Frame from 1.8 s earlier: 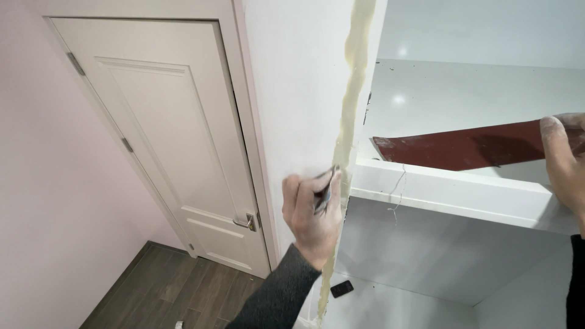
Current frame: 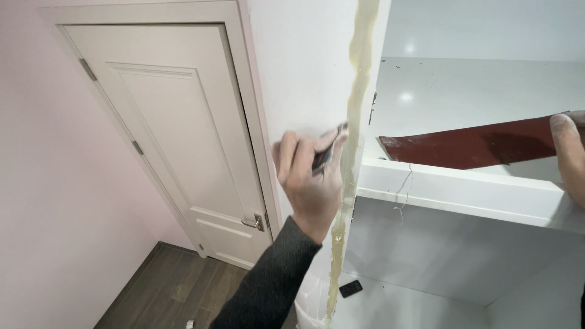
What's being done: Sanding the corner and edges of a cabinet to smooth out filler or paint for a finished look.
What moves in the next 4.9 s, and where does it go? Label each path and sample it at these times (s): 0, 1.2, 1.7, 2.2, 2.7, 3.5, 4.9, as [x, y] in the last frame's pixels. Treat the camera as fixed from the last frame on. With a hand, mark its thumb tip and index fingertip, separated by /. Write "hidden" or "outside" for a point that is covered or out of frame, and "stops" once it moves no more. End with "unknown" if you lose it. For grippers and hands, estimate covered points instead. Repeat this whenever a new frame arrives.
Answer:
small folded gray sandpaper: [326, 153] [330, 135] [337, 140] [344, 142] [339, 158] [326, 140] [321, 159]
left hand: [345, 136]/[333, 143] [349, 118]/[337, 132] [348, 123]/[341, 141] [358, 122]/[348, 133] [360, 134]/[348, 144] [347, 123]/[334, 136] [338, 146]/[327, 161]

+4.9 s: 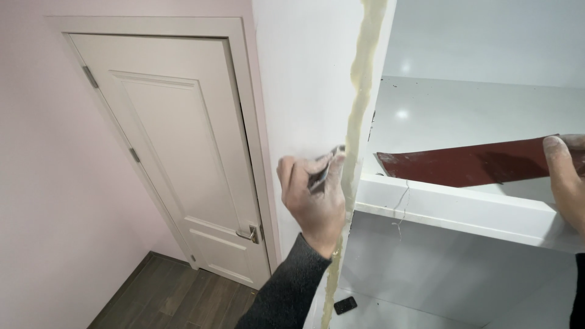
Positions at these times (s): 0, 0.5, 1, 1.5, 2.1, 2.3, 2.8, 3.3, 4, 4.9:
small folded gray sandpaper: [324, 174] [325, 150] [331, 153] [332, 166] [333, 216] [331, 206] [339, 211] [339, 199] [338, 181] [345, 189]
left hand: [340, 162]/[330, 176] [341, 136]/[330, 151] [347, 136]/[336, 148] [352, 150]/[340, 161] [350, 193]/[338, 204] [350, 188]/[337, 202] [356, 191]/[345, 203] [356, 181]/[343, 193] [358, 164]/[346, 178] [361, 176]/[351, 186]

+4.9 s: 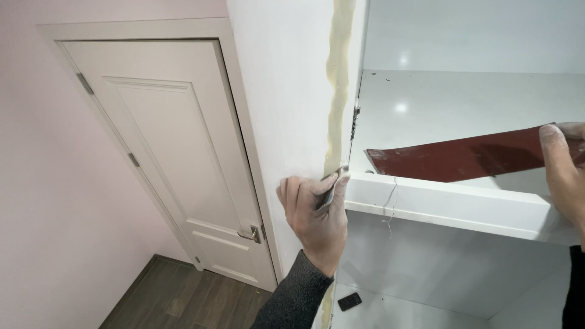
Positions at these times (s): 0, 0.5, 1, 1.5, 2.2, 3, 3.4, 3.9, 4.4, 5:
small folded gray sandpaper: [329, 191] [321, 199] [319, 218] [315, 210] [317, 192] [319, 168] [308, 154] [307, 159] [310, 163] [317, 204]
left hand: [344, 177]/[334, 188] [337, 184]/[327, 196] [337, 197]/[328, 210] [330, 186]/[320, 201] [337, 168]/[319, 187] [339, 140]/[327, 162] [329, 136]/[314, 158] [329, 141]/[317, 159] [333, 146]/[320, 164] [329, 180]/[324, 202]
right hand: [550, 128]/[549, 131] [544, 131]/[551, 131] [536, 131]/[538, 136] [526, 135]/[530, 141] [521, 140]/[524, 135] [511, 110]/[519, 102] [502, 121]/[512, 112] stops

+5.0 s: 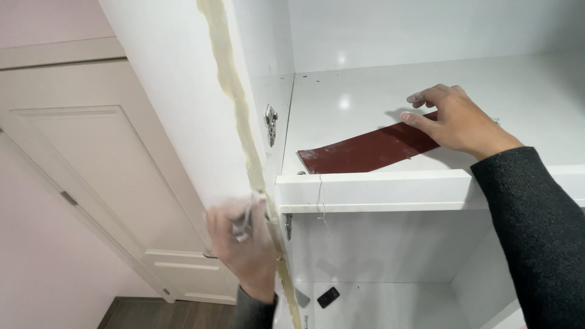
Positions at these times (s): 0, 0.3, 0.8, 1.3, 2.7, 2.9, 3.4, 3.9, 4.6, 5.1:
small folded gray sandpaper: [245, 220] [235, 183] [226, 175] [242, 199] [284, 285] [288, 293] [287, 289] [289, 288] [275, 201] [278, 199]
left hand: [255, 194]/[251, 217] [256, 163]/[244, 182] [249, 151]/[236, 172] [259, 175]/[249, 196] [271, 300]/[276, 308] [280, 296]/[271, 310] [280, 298]/[276, 298] [272, 298]/[270, 289] [269, 111]/[256, 75] [215, 77]/[232, 56]
right hand: [404, 115]/[411, 103] [403, 116]/[410, 106] [402, 115]/[410, 105] [402, 117]/[409, 107] [296, 299]/[294, 263] [297, 293]/[296, 272] [291, 284]/[290, 281] [288, 294]/[286, 278] [263, 201]/[275, 207] [264, 198]/[284, 204]

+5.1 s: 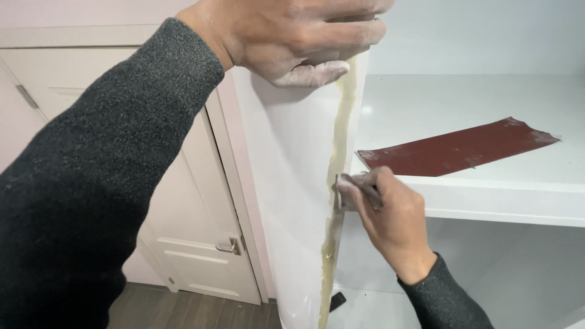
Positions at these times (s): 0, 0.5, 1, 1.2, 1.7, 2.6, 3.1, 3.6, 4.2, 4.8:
small folded gray sandpaper: [358, 188] [355, 177] [340, 183] [343, 183] [336, 175] [339, 181] [331, 207] [342, 169] [347, 160] [338, 173]
left hand: [339, 58]/[368, 36] [341, 64]/[362, 38] [341, 59]/[363, 35] [343, 61]/[366, 37] [344, 60]/[369, 41] [338, 62]/[361, 37] [334, 58]/[353, 39] [338, 62]/[356, 36] [348, 67]/[357, 33] [344, 59]/[354, 32]
right hand: [343, 186]/[364, 194] [341, 175]/[369, 197] [323, 181]/[344, 190] [327, 176]/[355, 196] [320, 174]/[341, 186] [328, 170]/[352, 194] [323, 197]/[345, 215] [326, 165]/[347, 185] [327, 157]/[362, 184] [321, 166]/[344, 187]

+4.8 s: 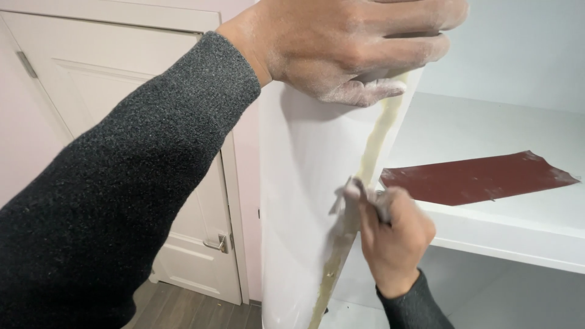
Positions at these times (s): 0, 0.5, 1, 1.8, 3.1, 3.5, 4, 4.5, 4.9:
small folded gray sandpaper: [367, 197] [381, 156] [382, 163] [375, 160] [366, 221] [364, 208] [381, 178] [369, 210] [371, 217]
left hand: [401, 76]/[425, 50] [401, 77]/[425, 45] [407, 80]/[428, 43] [406, 76]/[435, 45] [410, 85]/[439, 43] [406, 84]/[436, 42] [413, 86]/[438, 42] [406, 79]/[437, 42] [414, 84]/[439, 38]
right hand: [349, 188]/[373, 215] [360, 155]/[393, 187] [363, 161]/[394, 177] [360, 159]/[388, 188] [351, 209]/[378, 218] [348, 199]/[382, 222] [367, 172]/[400, 199] [359, 199]/[395, 225] [360, 203]/[388, 229]

